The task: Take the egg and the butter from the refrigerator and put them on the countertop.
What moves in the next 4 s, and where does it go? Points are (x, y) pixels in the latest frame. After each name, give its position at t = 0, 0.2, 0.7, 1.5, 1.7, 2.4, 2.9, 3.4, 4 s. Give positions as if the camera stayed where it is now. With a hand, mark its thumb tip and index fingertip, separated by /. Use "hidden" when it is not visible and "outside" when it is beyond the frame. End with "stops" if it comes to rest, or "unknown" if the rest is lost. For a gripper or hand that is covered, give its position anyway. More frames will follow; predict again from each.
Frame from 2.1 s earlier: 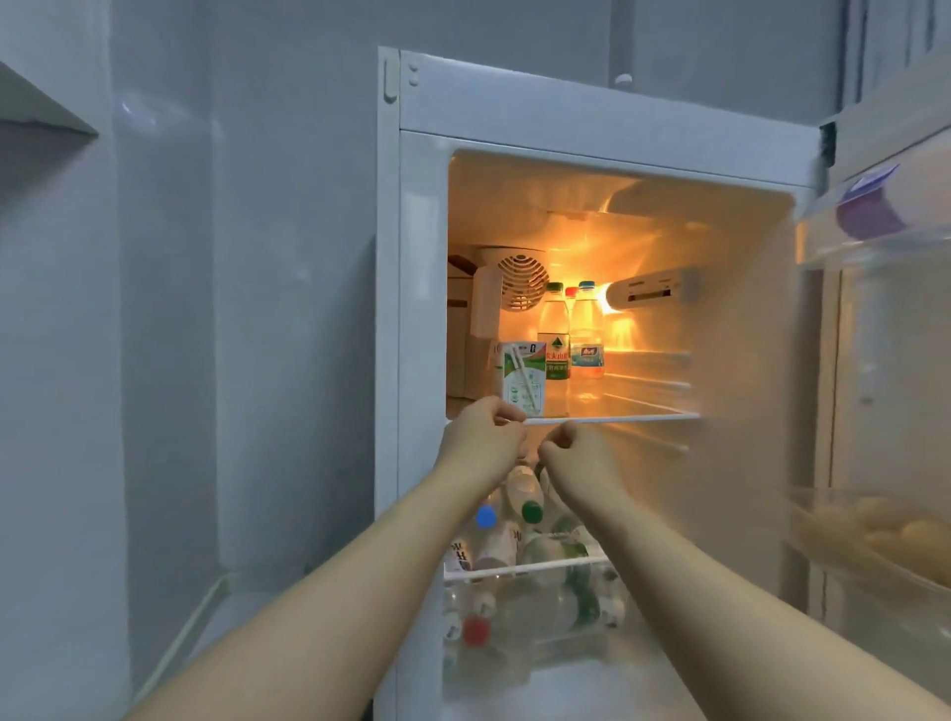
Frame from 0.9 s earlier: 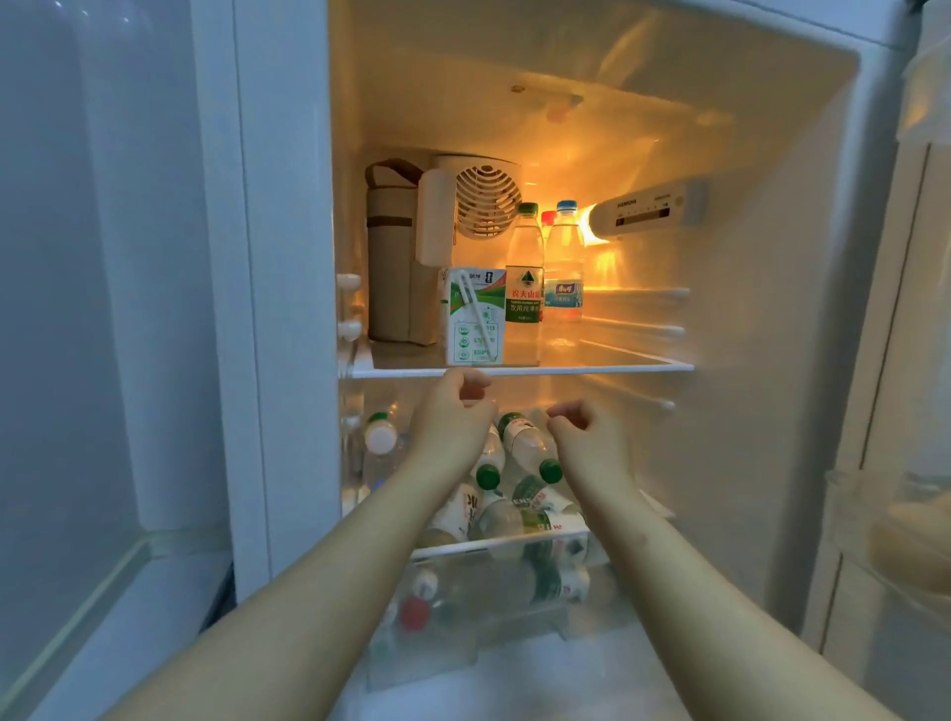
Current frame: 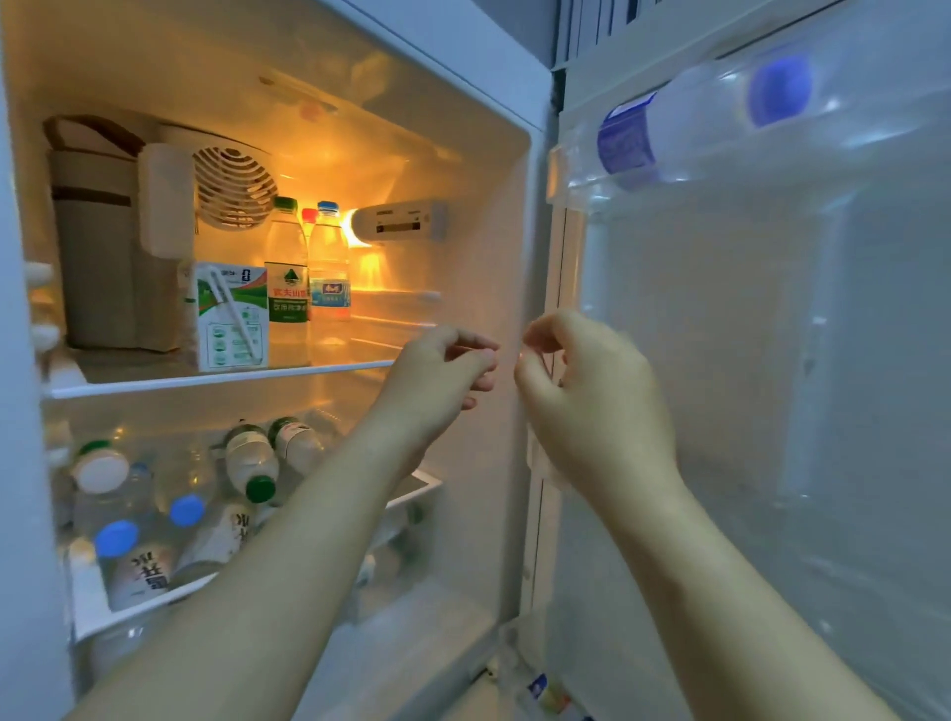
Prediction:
light brown egg: (562, 458) (562, 458) (562, 458) (607, 464) (611, 463) (535, 425) (461, 387) hidden hidden
brown egg: (610, 482) (610, 482) (610, 482) (662, 485) (669, 485) (679, 475) (543, 412) outside hidden
left hand: (490, 348)/(504, 343) (556, 381)/(571, 382) (608, 437)/(613, 436) (614, 469)/(623, 475) (617, 465)/(623, 476) (637, 427)/(649, 428) (453, 342)/(462, 352) unknown
right hand: (529, 336)/(519, 327) (598, 365)/(592, 376) (613, 439)/(622, 454) (631, 455)/(622, 462) (636, 455)/(626, 467) (635, 441)/(646, 460) (522, 361)/(518, 376) outside unknown

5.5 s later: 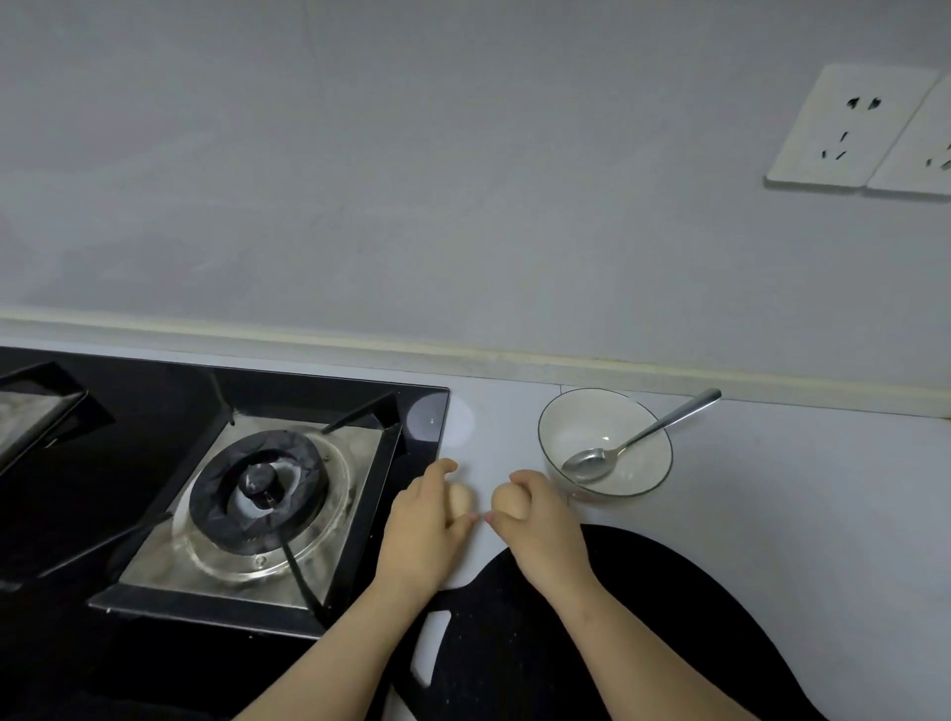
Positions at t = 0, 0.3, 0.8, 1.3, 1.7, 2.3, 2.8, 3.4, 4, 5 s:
light brown egg: (458, 502) (460, 501) (460, 503) (477, 502) (530, 523) (469, 507) (467, 508) (465, 511) hidden hidden
brown egg: (510, 502) (503, 497) (500, 499) (528, 508) (589, 538) (522, 514) (505, 500) (503, 504) (493, 516) (493, 516)
left hand: (477, 503)/(451, 455) (480, 497)/(459, 457) (478, 502)/(462, 460) (502, 512)/(484, 467) (558, 545)/(545, 491) (487, 518)/(470, 472) (482, 502)/(468, 466) (480, 514)/(468, 461) (487, 481)/(479, 431) unknown
right hand: (490, 503)/(507, 466) (486, 503)/(497, 466) (489, 506)/(492, 466) (511, 512)/(520, 478) (571, 551)/(587, 501) (503, 525)/(517, 478) (492, 504)/(497, 469) (494, 515)/(498, 461) (505, 493)/(515, 443) unknown

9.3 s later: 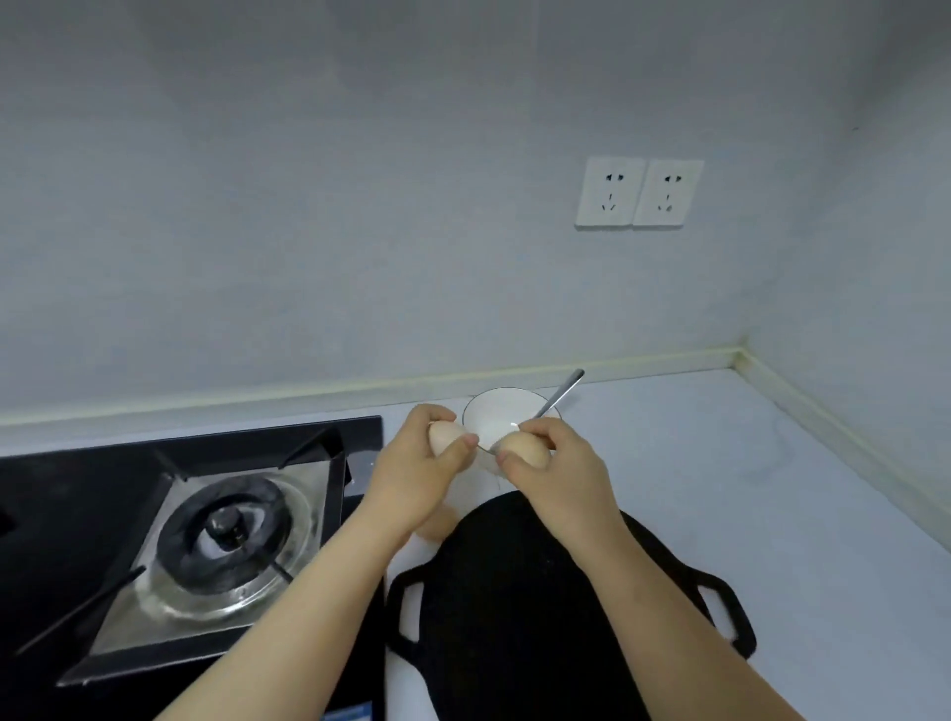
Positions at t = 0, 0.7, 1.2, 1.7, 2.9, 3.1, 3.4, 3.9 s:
pale egg: (450, 442) (407, 448) (408, 456) (407, 460) (412, 481) hidden hidden hidden
light brown egg: (522, 453) (435, 470) (436, 472) (435, 474) (443, 498) (443, 498) hidden hidden
left hand: (472, 427)/(459, 411) (418, 455)/(405, 434) (416, 465)/(410, 443) (412, 465)/(407, 442) (704, 492)/(719, 479) outside unknown
right hand: (501, 447)/(512, 418) (427, 467)/(433, 448) (427, 473)/(430, 453) (425, 479)/(428, 452) (713, 513)/(721, 490) outside unknown

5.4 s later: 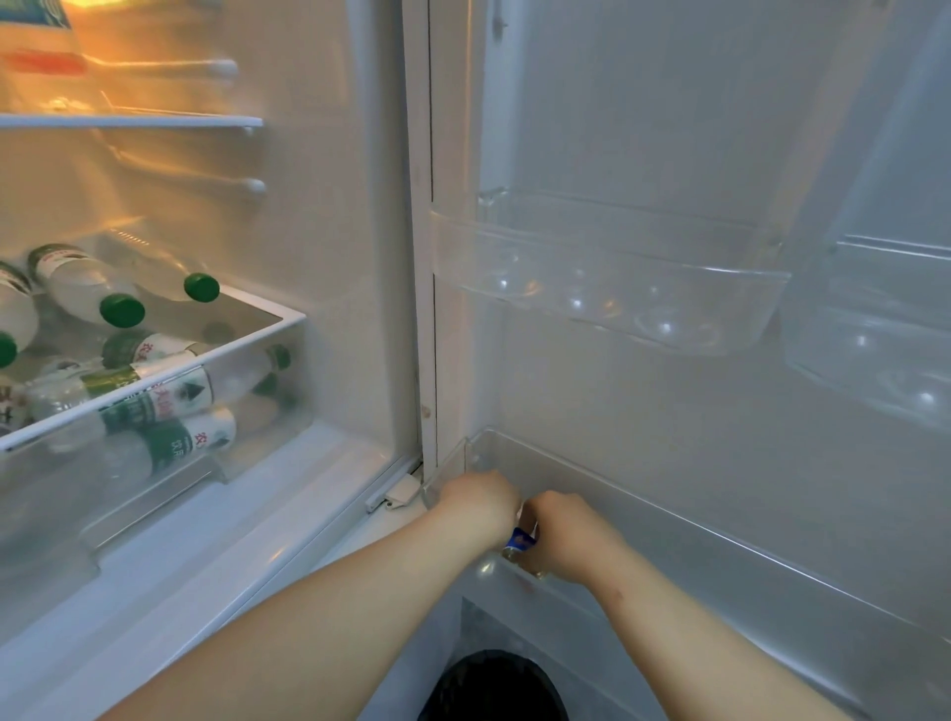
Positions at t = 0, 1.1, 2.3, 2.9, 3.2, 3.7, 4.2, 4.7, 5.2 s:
blue and gold butter packet: hidden (512, 516) (419, 429) outside hidden hidden hidden hidden hidden
blue and gold butter packet: (522, 541) (539, 531) (490, 432) outside hidden hidden hidden hidden hidden
left hand: (485, 520)/(487, 509) (504, 500)/(503, 498) (410, 418)/(415, 408) outside unknown
right hand: (522, 550)/(522, 546) (548, 514)/(543, 512) (497, 426)/(497, 411) outside unknown

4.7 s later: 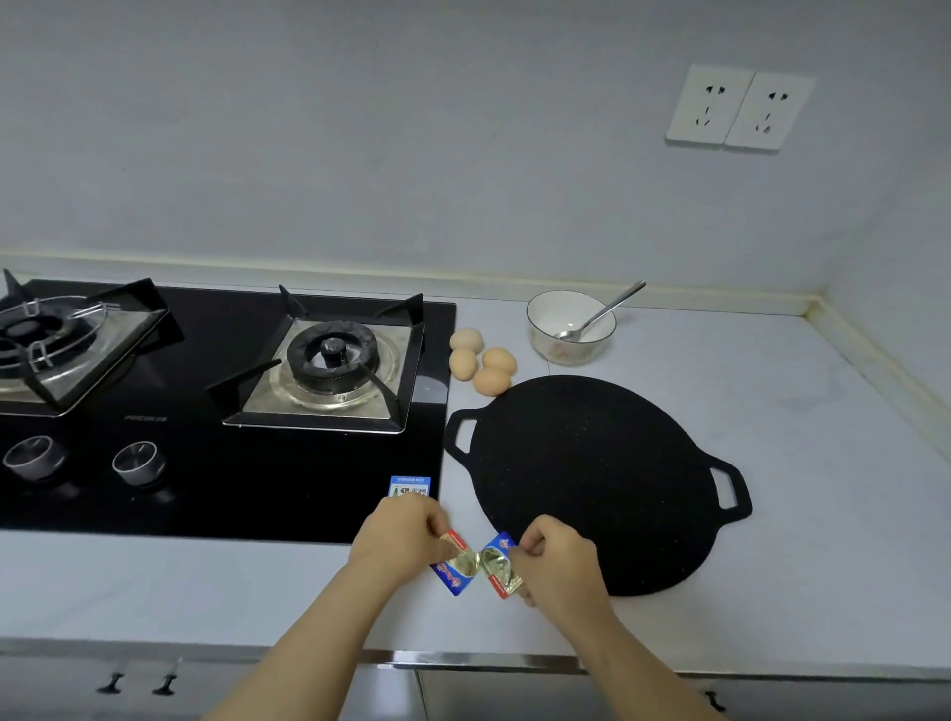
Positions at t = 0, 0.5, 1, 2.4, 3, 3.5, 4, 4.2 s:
left hand: (457, 540)/(443, 535) (483, 490)/(476, 485) (803, 443)/(822, 459) unknown
right hand: (508, 544)/(518, 549) (521, 510)/(524, 514) (832, 486)/(821, 490) unknown

